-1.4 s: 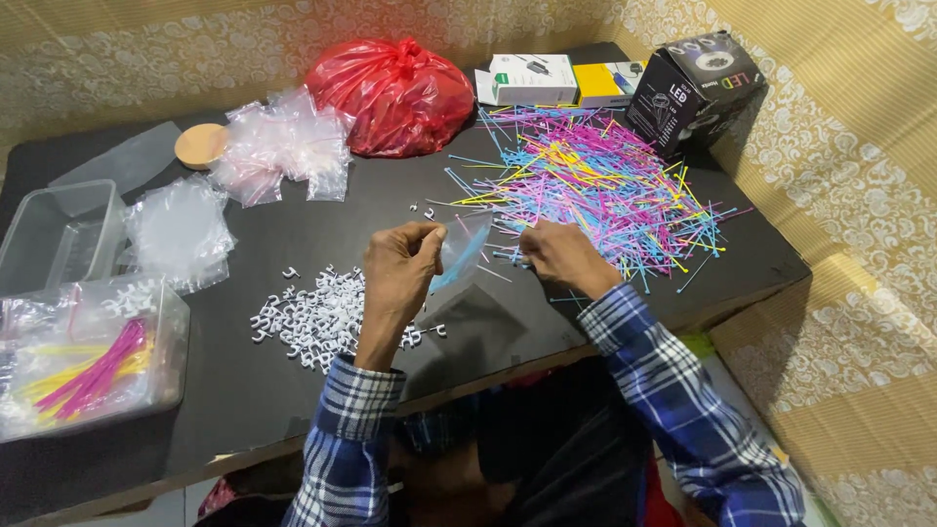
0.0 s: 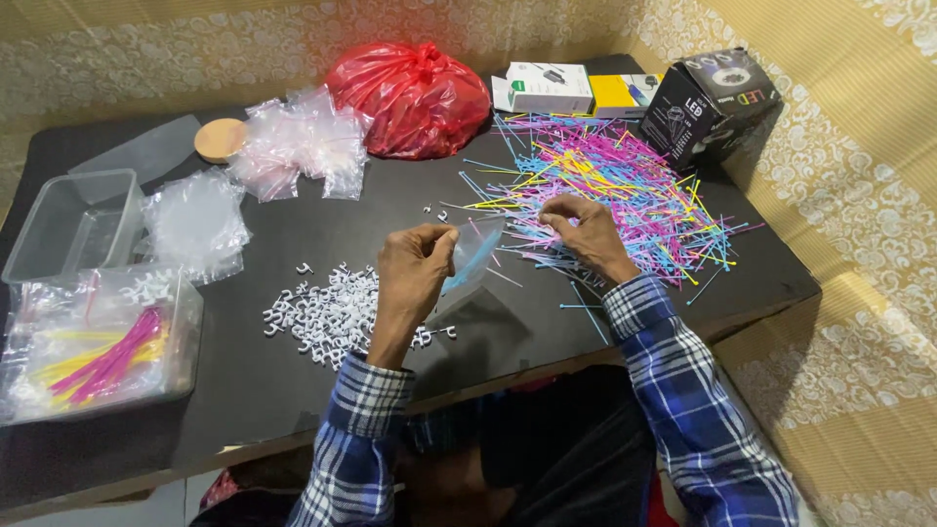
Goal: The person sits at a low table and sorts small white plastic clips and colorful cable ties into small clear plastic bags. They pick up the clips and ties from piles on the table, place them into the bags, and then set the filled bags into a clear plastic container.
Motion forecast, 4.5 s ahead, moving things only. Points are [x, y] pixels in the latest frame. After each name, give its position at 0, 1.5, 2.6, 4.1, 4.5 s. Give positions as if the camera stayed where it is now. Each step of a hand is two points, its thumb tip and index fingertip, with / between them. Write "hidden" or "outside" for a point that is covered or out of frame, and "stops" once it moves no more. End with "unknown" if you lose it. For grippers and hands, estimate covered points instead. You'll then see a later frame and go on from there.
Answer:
blue cable tie: [548, 221] [484, 239] hidden hidden hidden
blue cable tie: [581, 306] [581, 306] [575, 285] [480, 245] hidden
left hand: [456, 234]/[461, 235] [477, 229]/[484, 231] [469, 239]/[476, 239] [471, 238]/[479, 236] [457, 236]/[465, 237]
right hand: [541, 219]/[536, 210] [490, 226]/[489, 227] [581, 291]/[579, 294] [482, 229]/[479, 228] [556, 263]/[547, 239]

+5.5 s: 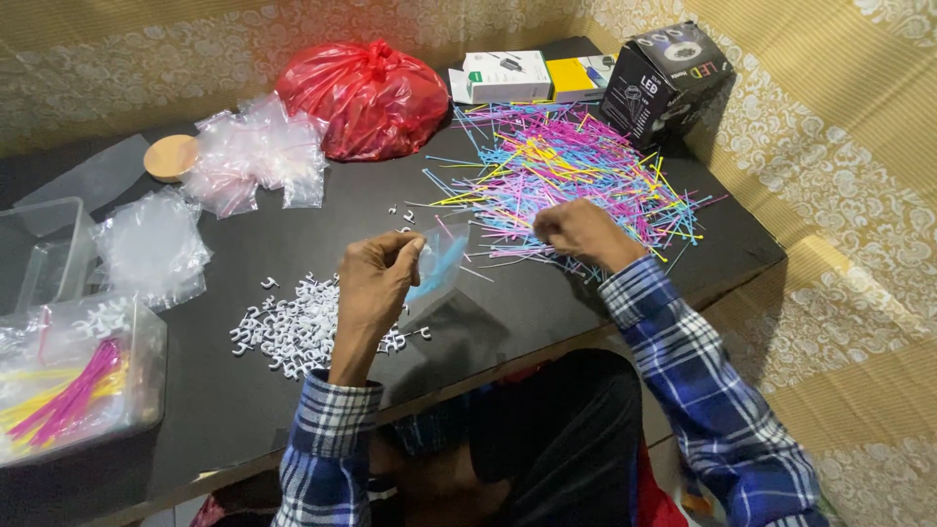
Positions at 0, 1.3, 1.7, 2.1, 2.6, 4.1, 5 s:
right hand: [550, 235]/[538, 232] [544, 194]/[537, 185] [541, 182]/[535, 176] [570, 183]/[563, 173] [553, 208]/[549, 204] [555, 175]/[550, 166] [503, 195]/[499, 189]

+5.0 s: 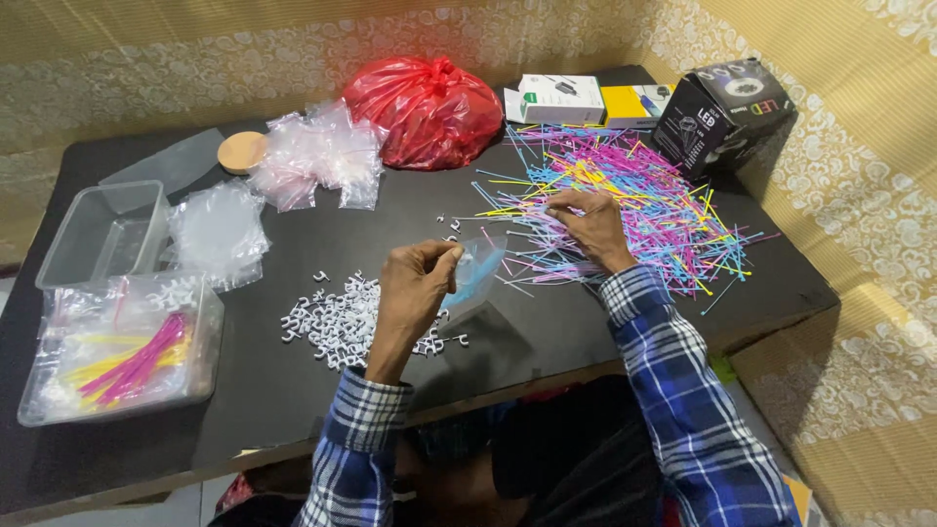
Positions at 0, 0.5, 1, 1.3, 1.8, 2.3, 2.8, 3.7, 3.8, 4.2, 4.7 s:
clear bag of blue cable ties: [474, 275] [478, 273] [476, 270] [474, 270] [477, 270] [457, 283] [405, 292] [322, 319] [314, 314] [301, 319] [308, 320]
blue cable tie: [550, 209] [541, 206] [478, 247] [476, 252] hidden hidden hidden hidden hidden hidden hidden
left hand: [461, 252]/[466, 252] [466, 250]/[472, 251] [467, 249]/[476, 251] [468, 251]/[478, 250] [467, 254]/[478, 253] [439, 259]/[452, 255] [403, 305]/[358, 247] [321, 321]/[315, 320] [316, 320]/[312, 320] [332, 325]/[317, 317] [326, 321]/[319, 316]
right hand: [547, 214]/[545, 208] [541, 208]/[534, 199] [483, 244]/[480, 249] [485, 243]/[480, 238] [483, 232]/[462, 231] [482, 291]/[462, 240] [431, 286]/[429, 285] [326, 322]/[325, 315] [325, 322]/[323, 313] [319, 323]/[318, 317] [320, 314]/[320, 306]

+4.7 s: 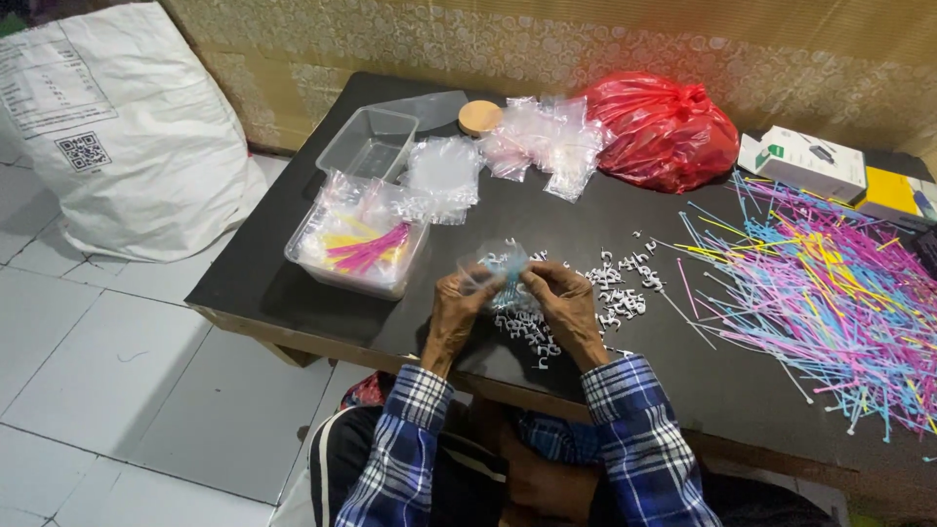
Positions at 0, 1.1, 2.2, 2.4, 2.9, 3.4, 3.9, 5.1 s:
clear bag of blue cable ties: [501, 275] [489, 279] [438, 256] [392, 238] [367, 236] [365, 231] [363, 235] [349, 245]
left hand: [512, 283]/[506, 276] [493, 261]/[491, 266] [376, 264]/[376, 264] [333, 253]/[331, 256] [324, 247]/[313, 239] [326, 241]/[319, 236] [329, 239]/[310, 227] [498, 261]/[500, 229]
right hand: [518, 274]/[520, 268] [508, 298]/[516, 264] [453, 243]/[470, 222] [408, 226]/[428, 208] [380, 258]/[386, 243] [377, 279]/[384, 255] [371, 290]/[380, 261] [570, 216]/[567, 211]

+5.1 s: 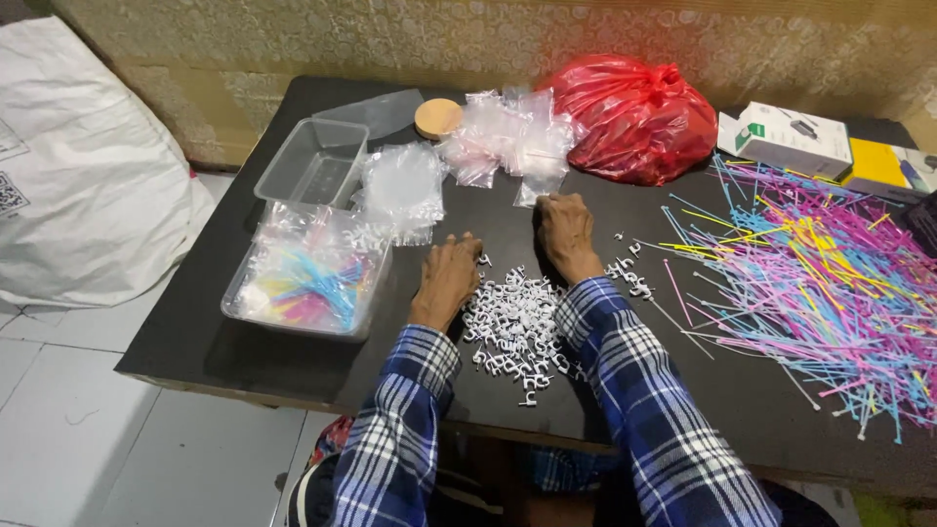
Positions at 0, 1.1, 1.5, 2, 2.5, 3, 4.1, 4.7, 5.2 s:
small clear zip bag: [537, 187] [531, 222] stops
small clear zip bag for white clips: hidden [533, 237] [538, 238] [525, 224] [534, 214] [525, 213] [528, 214] [538, 247] [536, 256]
left hand: [475, 273]/[474, 238] [520, 239]/[520, 233] [532, 222]/[529, 222] [526, 220]/[522, 222] [531, 226]/[531, 218] [525, 221]/[526, 212] [525, 240]/[526, 232] [540, 235]/[531, 233] [540, 238]/[531, 237]
right hand: [547, 219]/[542, 214] [558, 227]/[554, 224] [561, 218]/[581, 196] [522, 246]/[530, 227] [534, 241]/[530, 211] [525, 241]/[531, 222] [541, 238]/[547, 218] [551, 230]/[543, 228] [545, 236]/[554, 238]

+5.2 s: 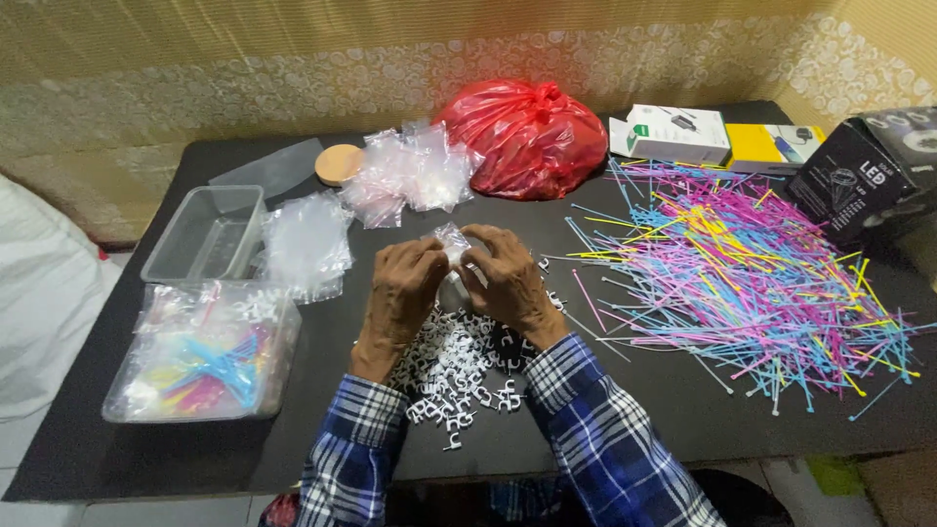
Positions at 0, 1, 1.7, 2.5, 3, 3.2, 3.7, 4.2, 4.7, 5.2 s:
small clear zip bag for white clips: [452, 283] [403, 318] [420, 337] [431, 329] [427, 323] [419, 321] stops
left hand: [452, 265]/[443, 265] [385, 335]/[391, 330] [409, 344]/[409, 337] [439, 329]/[434, 322] [425, 324]/[422, 316] [419, 323]/[414, 315] [414, 331]/[410, 320] [421, 327]/[418, 319] [403, 328]/[399, 319] [418, 329]/[415, 321]
right hand: [458, 262]/[466, 263] [486, 300]/[490, 298] [472, 334]/[470, 326] [426, 317]/[425, 297] [469, 312]/[458, 299] [460, 356]/[446, 332] [476, 327]/[469, 317] [431, 309]/[412, 283] [471, 330]/[457, 322] [422, 304]/[412, 284]

